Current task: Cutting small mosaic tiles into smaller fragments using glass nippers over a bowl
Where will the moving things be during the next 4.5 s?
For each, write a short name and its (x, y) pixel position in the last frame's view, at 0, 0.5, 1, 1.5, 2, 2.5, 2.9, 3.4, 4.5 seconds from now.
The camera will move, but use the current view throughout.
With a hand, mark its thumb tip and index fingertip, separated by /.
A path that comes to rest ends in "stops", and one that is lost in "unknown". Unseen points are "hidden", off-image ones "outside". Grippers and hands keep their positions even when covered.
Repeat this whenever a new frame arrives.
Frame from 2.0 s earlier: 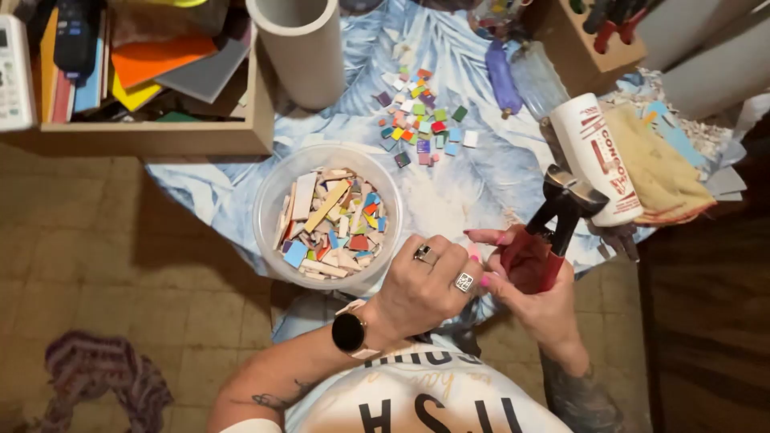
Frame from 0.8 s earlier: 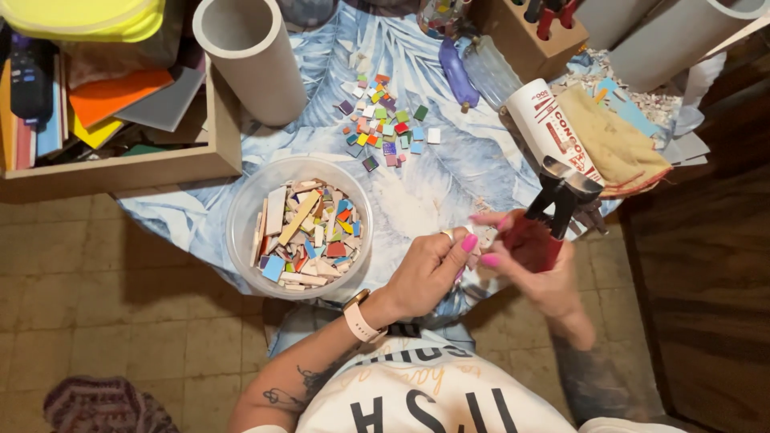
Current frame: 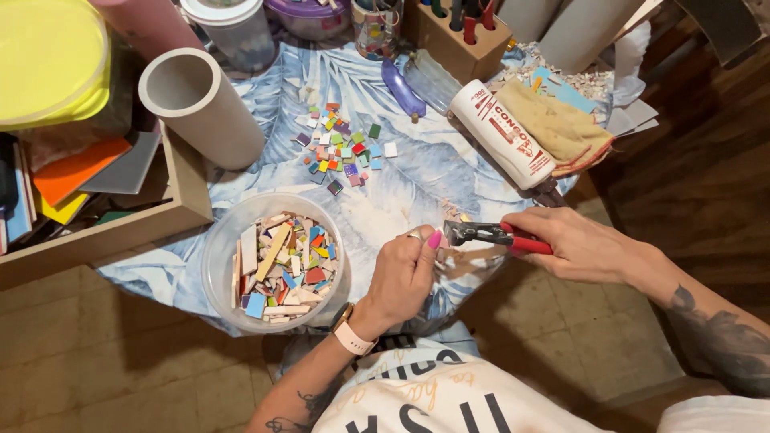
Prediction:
red-handled tile nippers: (496, 236) (494, 239) (493, 237) (492, 235) (489, 234) (486, 226) (491, 219) (486, 231) (493, 209)
small pale pink tile: (443, 239) (444, 238) (444, 237) (442, 235) (439, 235) (438, 224) (434, 223) (437, 225) (446, 234)
left hand: (435, 237)/(437, 262) (440, 233)/(429, 268) (438, 232)/(431, 257) (434, 233)/(437, 251) (431, 231)/(430, 251) (432, 221)/(434, 241) (429, 220)/(427, 241) (432, 219)/(428, 243) (444, 235)/(439, 253)
right hand: (519, 252)/(505, 235) (522, 256)/(504, 239) (520, 255)/(505, 236) (513, 253)/(501, 235) (511, 253)/(502, 234) (515, 247)/(501, 232) (516, 242)/(496, 217) (506, 251)/(484, 219) (509, 236)/(498, 216)

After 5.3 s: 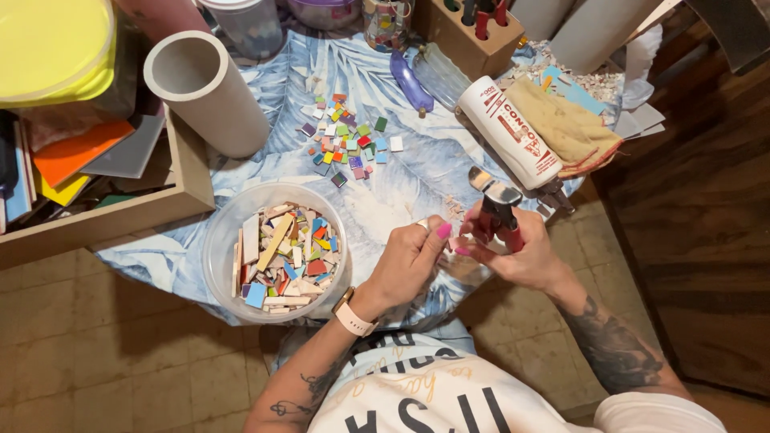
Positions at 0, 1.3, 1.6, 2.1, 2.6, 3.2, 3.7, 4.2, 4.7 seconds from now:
red-handled tile nippers: (499, 212) (494, 227) (494, 225) (493, 227) (497, 226) (508, 215) (507, 216) (509, 209) (513, 207)
small pale pink tile: (454, 242) (445, 227) (446, 225) (448, 225) (447, 224) (435, 230) (434, 233) (404, 196) (380, 165)
left hand: (446, 228)/(445, 255) (437, 226)/(437, 237) (439, 221)/(437, 234) (439, 222)/(441, 233) (440, 221)/(442, 232) (431, 226)/(453, 232) (432, 227)/(457, 241) (387, 172)/(379, 177) (420, 255)/(414, 191)
right hand: (458, 249)/(467, 225) (518, 249)/(505, 231) (520, 245)/(514, 235) (519, 250)/(503, 232) (520, 249)/(498, 220) (502, 235)/(508, 247) (498, 236)/(507, 254) (504, 235)/(496, 241) (504, 229)/(494, 245)

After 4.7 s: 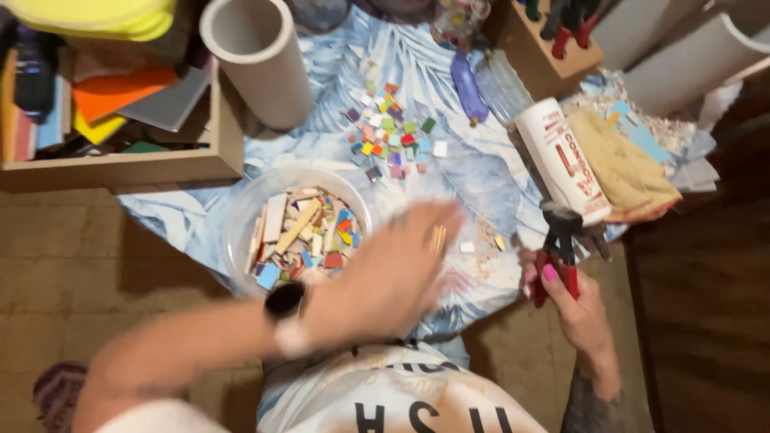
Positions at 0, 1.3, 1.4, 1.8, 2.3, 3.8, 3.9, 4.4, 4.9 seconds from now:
red-handled tile nippers: (558, 249) (576, 288) (575, 289) (559, 285) (521, 272) (456, 254) stops
small orange tile: (344, 225) (344, 225) (344, 225) (344, 225) (344, 225) hidden hidden hidden (310, 219)
left hand: (453, 282)/(461, 212) (474, 261)/(462, 246) (464, 259)/(460, 249) (463, 264)/(470, 251) (314, 271)/(333, 276) (279, 269)/(278, 272) (293, 269)/(286, 262) (318, 248)/(305, 246) (306, 237)/(296, 221)
right hand: (544, 270)/(527, 283) (552, 307)/(532, 291) (550, 308)/(532, 291) (540, 306)/(521, 287) (496, 295)/(482, 273) (434, 285)/(433, 259) stops

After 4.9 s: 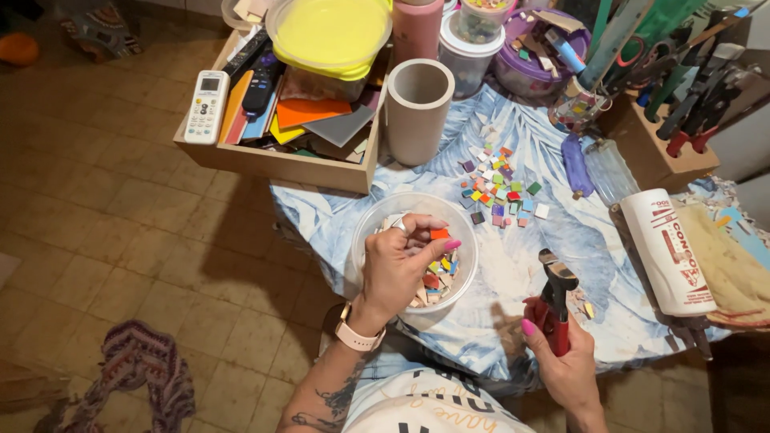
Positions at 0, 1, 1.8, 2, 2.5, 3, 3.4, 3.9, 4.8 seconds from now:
red-handled tile nippers: (555, 301) (562, 299) (620, 310) (618, 314) (618, 310) (608, 312) (608, 313) stops
small orange tile: (439, 235) (442, 232) hidden hidden hidden (565, 285) (567, 286) (565, 289) (564, 293)
left hand: (452, 242)/(445, 228) (450, 242)/(451, 226) (555, 345)/(564, 322) (577, 343)/(550, 330) (572, 287)/(551, 308) (569, 278)/(549, 296) (569, 279)/(549, 295) stops
right hand: (528, 324)/(529, 304) (532, 325)/(533, 303) (565, 329)/(574, 312) (577, 342)/(581, 323) (628, 341)/(620, 302) (624, 341)/(612, 310) (631, 345)/(614, 306) (629, 345)/(614, 319) (625, 349)/(613, 308)

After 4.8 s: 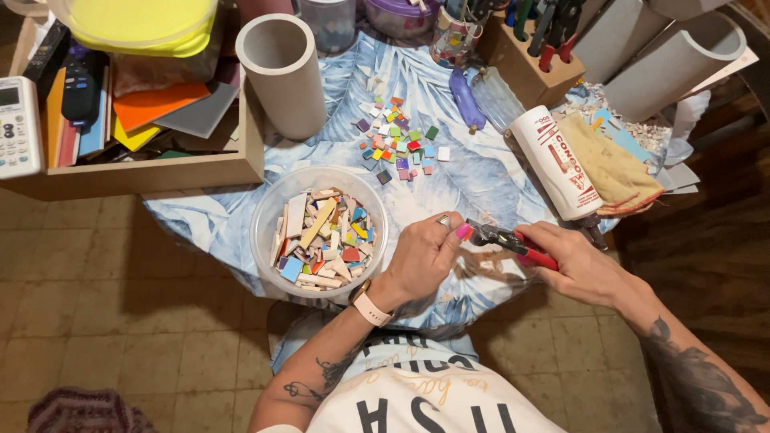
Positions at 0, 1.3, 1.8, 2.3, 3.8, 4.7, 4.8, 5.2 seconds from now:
left hand: (463, 226)/(452, 245) (464, 227)/(460, 245) (465, 232)/(460, 249) (466, 233)/(462, 251) (463, 238)/(458, 256) (461, 249)/(455, 250) (459, 254)/(454, 250) (463, 259)/(457, 252)
right hand: (531, 266)/(514, 232) (529, 273)/(508, 240) (536, 276)/(515, 249) (532, 278)/(514, 244) (526, 281)/(510, 244) (507, 260)/(503, 253) (507, 262)/(503, 255) (499, 260)/(503, 260)

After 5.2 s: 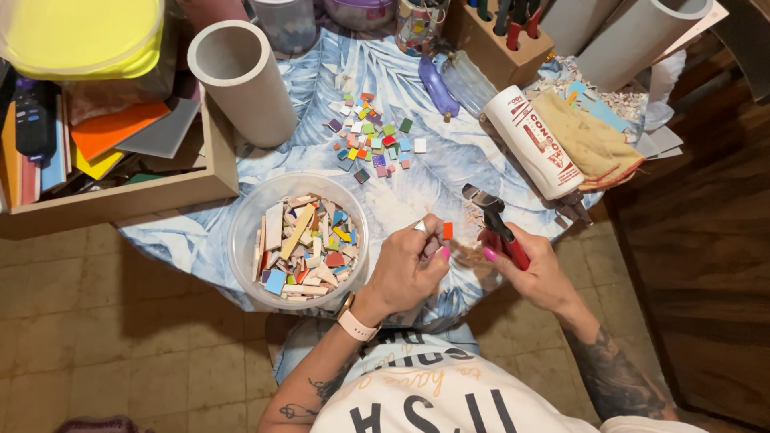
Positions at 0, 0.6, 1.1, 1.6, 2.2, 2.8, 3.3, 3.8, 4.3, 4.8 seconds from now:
red-handled tile nippers: (496, 224) (519, 238) (514, 242) (465, 258) (434, 269) (445, 258) (447, 252) (447, 246) (489, 242) (500, 243)
small orange tile: (448, 230) (426, 168) (414, 131) stops
small yellow tile: (342, 233) (342, 233) (342, 233) (342, 233) (342, 233) hidden hidden hidden (431, 241) (443, 222)
left hand: (446, 254)/(440, 247) (389, 135)/(382, 146) (420, 112)/(392, 99) (275, 214)/(268, 200) (297, 222)/(295, 227) (322, 230)/(320, 241) (323, 237)/(316, 242) (332, 232)/(331, 231) (425, 238)/(425, 217) (436, 216)/(432, 209)
right hand: (483, 251)/(487, 250) (489, 273)/(481, 258) (483, 279)/(473, 262) (424, 283)/(423, 263) (404, 284)/(403, 271) (414, 282)/(410, 264) (425, 285)/(419, 255) (420, 282)/(416, 256) (475, 279)/(473, 259) (524, 266)/(505, 234)

